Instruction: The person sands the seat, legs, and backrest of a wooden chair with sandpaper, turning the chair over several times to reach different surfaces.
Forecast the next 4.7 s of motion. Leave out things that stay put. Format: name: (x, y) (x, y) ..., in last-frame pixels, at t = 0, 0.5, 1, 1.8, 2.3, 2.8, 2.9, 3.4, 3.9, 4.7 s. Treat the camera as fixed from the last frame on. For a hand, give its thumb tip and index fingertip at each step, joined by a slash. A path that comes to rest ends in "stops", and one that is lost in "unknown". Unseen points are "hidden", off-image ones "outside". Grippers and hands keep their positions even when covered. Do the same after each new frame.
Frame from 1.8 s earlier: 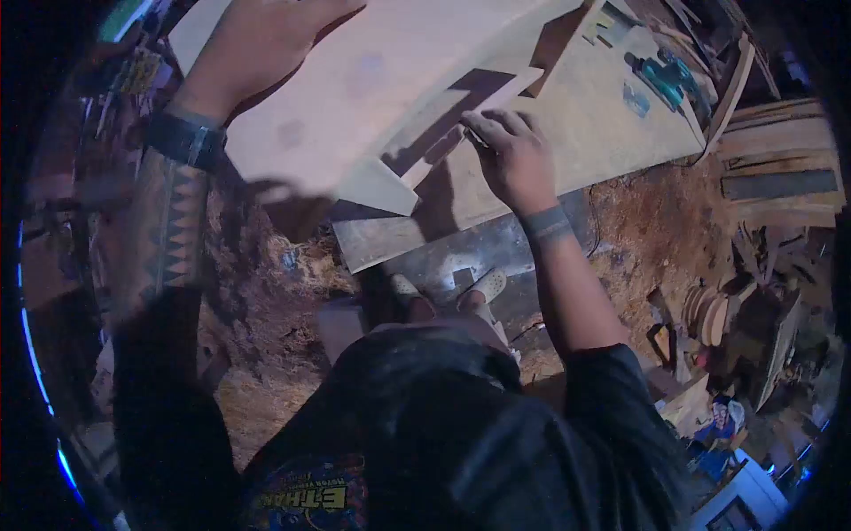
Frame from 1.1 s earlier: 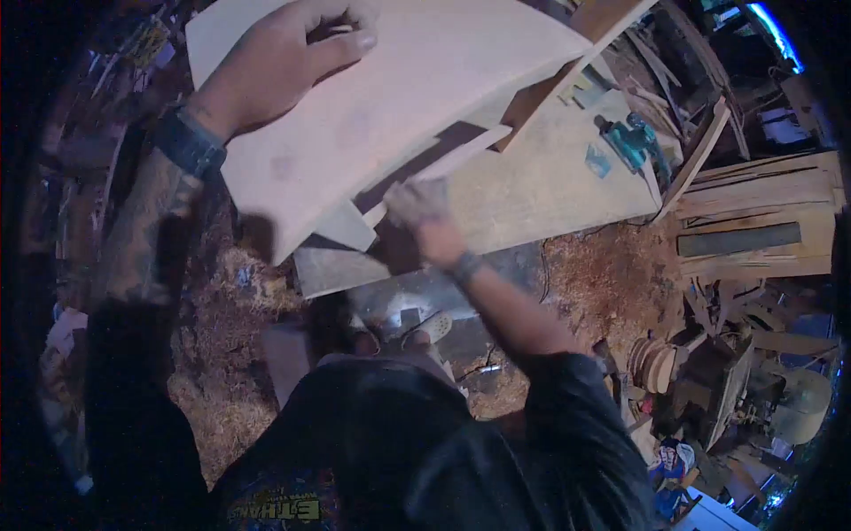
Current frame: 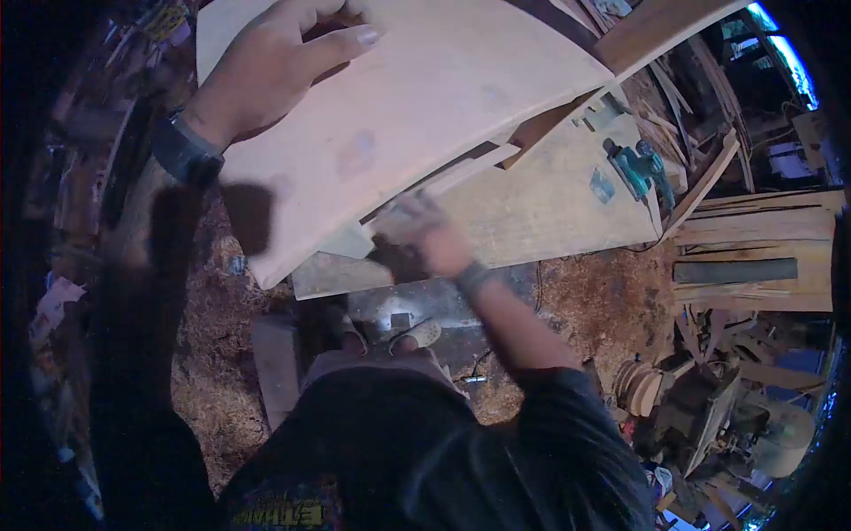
folded piece of sandpaper: (396, 219) (468, 173) (492, 155) (495, 150) (518, 160) (573, 87) (536, 135) (627, 76) (610, 107) (565, 177)
left hand: (381, 37)/(376, 36) (357, 28)/(365, 28) (358, 22)/(361, 21) (345, 18)/(351, 19) (370, 68)/(395, 27) (409, 84)/(440, 22) (410, 85)/(440, 18) (484, 105)/(517, 33) (482, 127)/(511, 35) (501, 228)/(508, 150)
right hand: (412, 238)/(396, 226) (469, 191)/(454, 170) (475, 166)/(470, 159) (487, 161)/(479, 147) (530, 161)/(518, 156) (546, 112)/(572, 68) (542, 172)/(536, 133) (619, 65)/(624, 77) (603, 89)/(617, 94) (563, 158)/(563, 158)

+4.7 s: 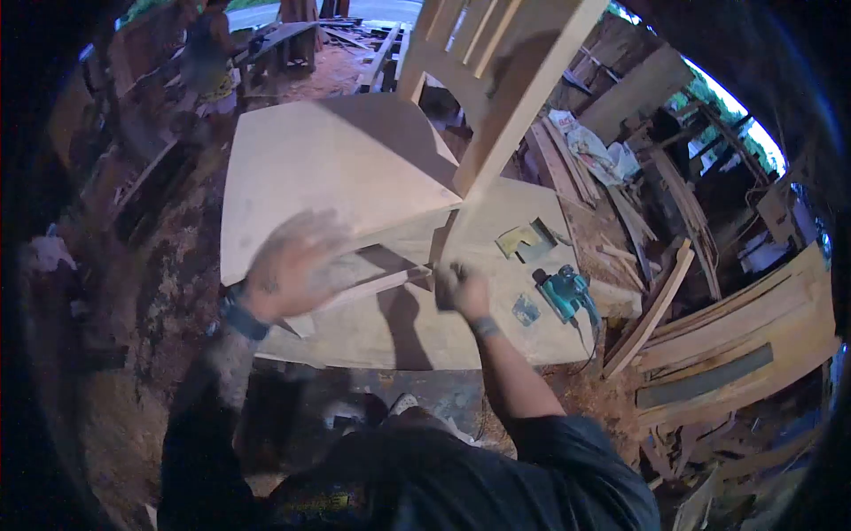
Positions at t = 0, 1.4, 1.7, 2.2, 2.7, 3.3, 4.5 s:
folded piece of sandpaper: (447, 285) (463, 230) (455, 231) (458, 231) (461, 238) (461, 236) (447, 269)
left hand: (341, 286)/(346, 242) (468, 223)/(458, 216) (461, 226)/(451, 219) (461, 233)/(452, 217) (463, 250)/(455, 225) (463, 239)/(455, 220) (456, 259)/(441, 245)
right hand: (442, 269)/(449, 272) (384, 155)/(371, 140) (388, 154)/(375, 141) (390, 161)/(374, 143) (396, 160)/(380, 142) (391, 161)/(376, 144) (392, 154)/(379, 145)

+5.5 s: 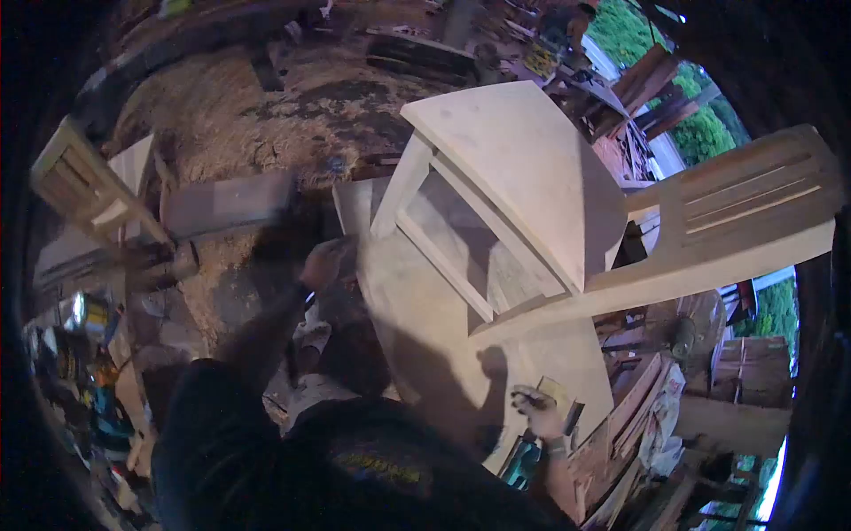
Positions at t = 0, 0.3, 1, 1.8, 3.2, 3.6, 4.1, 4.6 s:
folded piece of sandpaper: (346, 259) (374, 177) (391, 240) (419, 328) (415, 321) (415, 313) (413, 321) (410, 324)
left hand: (342, 249)/(345, 242) (379, 177)/(382, 177) (346, 270)/(355, 265) (402, 274)/(403, 273) (399, 276)/(400, 279) (403, 271)/(404, 272) (406, 274)/(408, 276) (399, 290)/(401, 293)
right hand: (517, 401)/(516, 391) (472, 370)/(472, 361) (436, 357)/(434, 356) (412, 343)/(424, 341) (409, 320)/(411, 314) stops

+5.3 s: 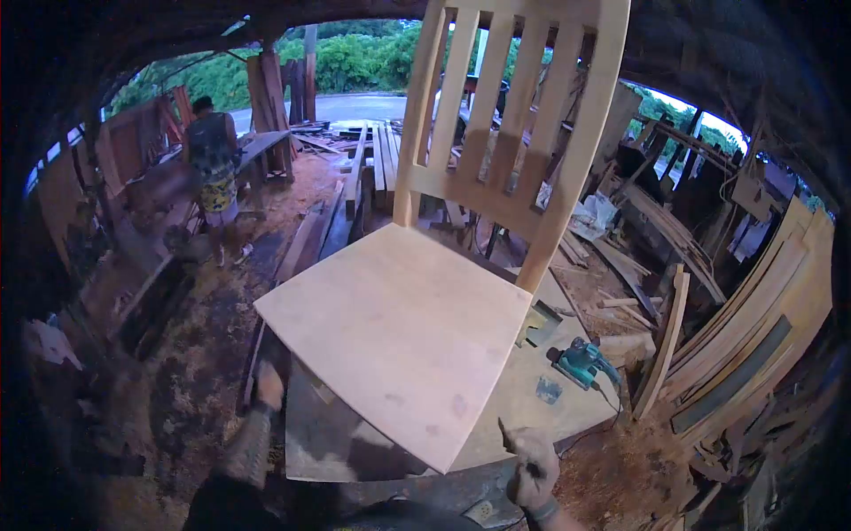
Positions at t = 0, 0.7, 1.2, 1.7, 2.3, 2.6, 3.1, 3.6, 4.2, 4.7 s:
wooden slat-back chair: (423, 299) (426, 297) (458, 299) (484, 298) (498, 293) (498, 293) (492, 299) (505, 302) (456, 297) (435, 291)
folded piece of sandpaper: (509, 438) (437, 451) (583, 376) (621, 312) (565, 362) (539, 367) (533, 379) (616, 354) (563, 289) (431, 217)
left hand: (279, 352)/(296, 348) (285, 320)/(294, 312) (338, 372)/(344, 357) (427, 422)/(426, 404) (517, 368)/(515, 343) (477, 358)/(478, 329) (397, 188)/(422, 206) (392, 236)/(419, 235) (341, 314)/(345, 293) (350, 302)/(355, 285)
right hand: (505, 461)/(499, 446) (433, 453)/(424, 427) (579, 380)/(587, 362) (626, 310)/(621, 303) (561, 367)/(551, 353) (541, 357)/(533, 357) (534, 380)/(532, 370) (626, 343)/(619, 340) (562, 279)/(558, 272) (443, 228)/(433, 219)

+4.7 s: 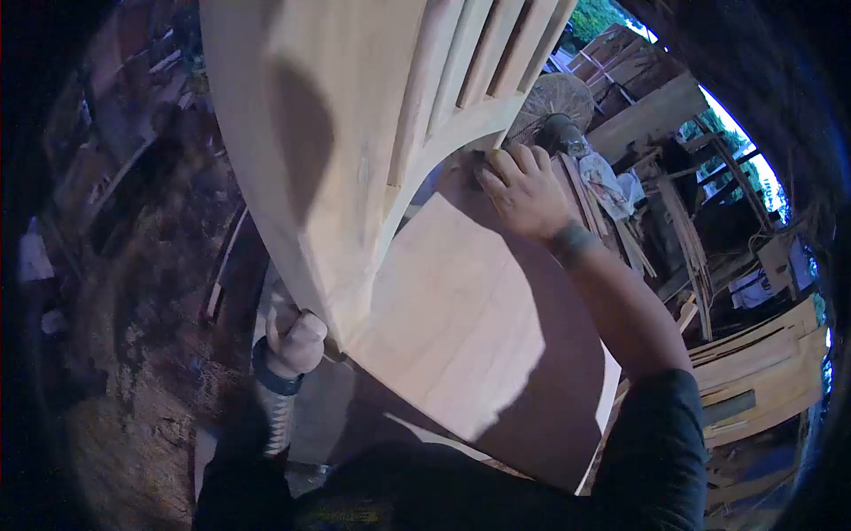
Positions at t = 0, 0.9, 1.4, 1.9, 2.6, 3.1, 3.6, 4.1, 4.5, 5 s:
wooden slat-back chair: (459, 292) (446, 274) (446, 283) (450, 282) (452, 274) (451, 278) (451, 246) (470, 278) (443, 283) (470, 296)
folded piece of sandpaper: (484, 169) (480, 140) (465, 157) (466, 149) (467, 156) (471, 171) (354, 271) (354, 301) (150, 309) (243, 133)
left hand: (317, 315)/(333, 267) (300, 301)/(323, 254) (301, 305)/(322, 249) (294, 301)/(314, 243) (284, 301)/(302, 245) (288, 295)/(303, 241) (273, 272)/(278, 221) (286, 249)/(328, 233) (296, 247)/(316, 225) (270, 269)/(301, 265)
right hand: (497, 192)/(486, 172) (495, 167)/(476, 148) (482, 177)/(460, 154) (471, 167)/(462, 146) (505, 167)/(485, 153) (501, 181)/(474, 166) (337, 290)/(318, 270) (352, 333)/(325, 269) (337, 441)/(138, 363) (338, 231)/(227, 163)

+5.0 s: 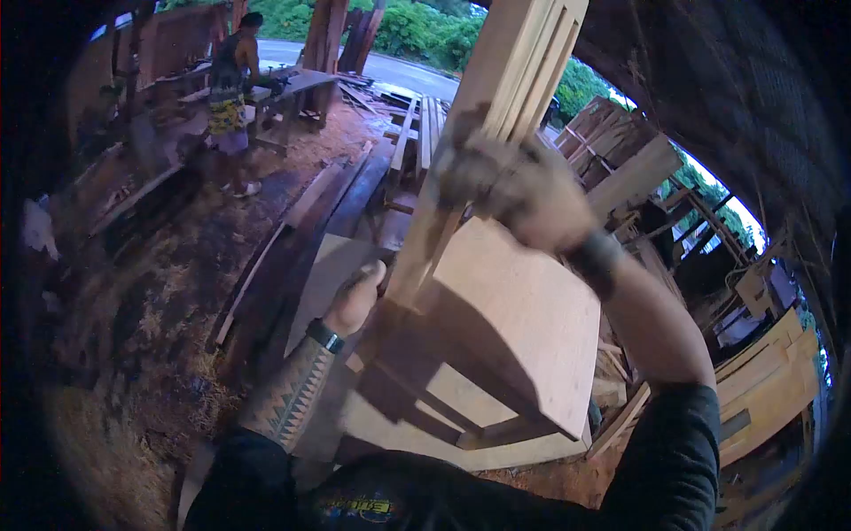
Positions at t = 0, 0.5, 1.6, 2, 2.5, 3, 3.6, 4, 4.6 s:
folded piece of sandpaper: (461, 173) (486, 280) (415, 267) (422, 250) (438, 240) (437, 250) (417, 247) (425, 200) (413, 256)
left hand: (377, 265)/(392, 269) (438, 318)/(441, 269) (412, 233)/(400, 222) (418, 231)/(406, 226) (443, 216)/(425, 218) (432, 229)/(422, 216) (431, 252)/(415, 235) (431, 214)/(430, 199) (420, 251)/(429, 245)
right hand: (489, 213)/(455, 180) (527, 273)/(521, 226) (564, 349)/(565, 318) (568, 345)/(564, 324) stops

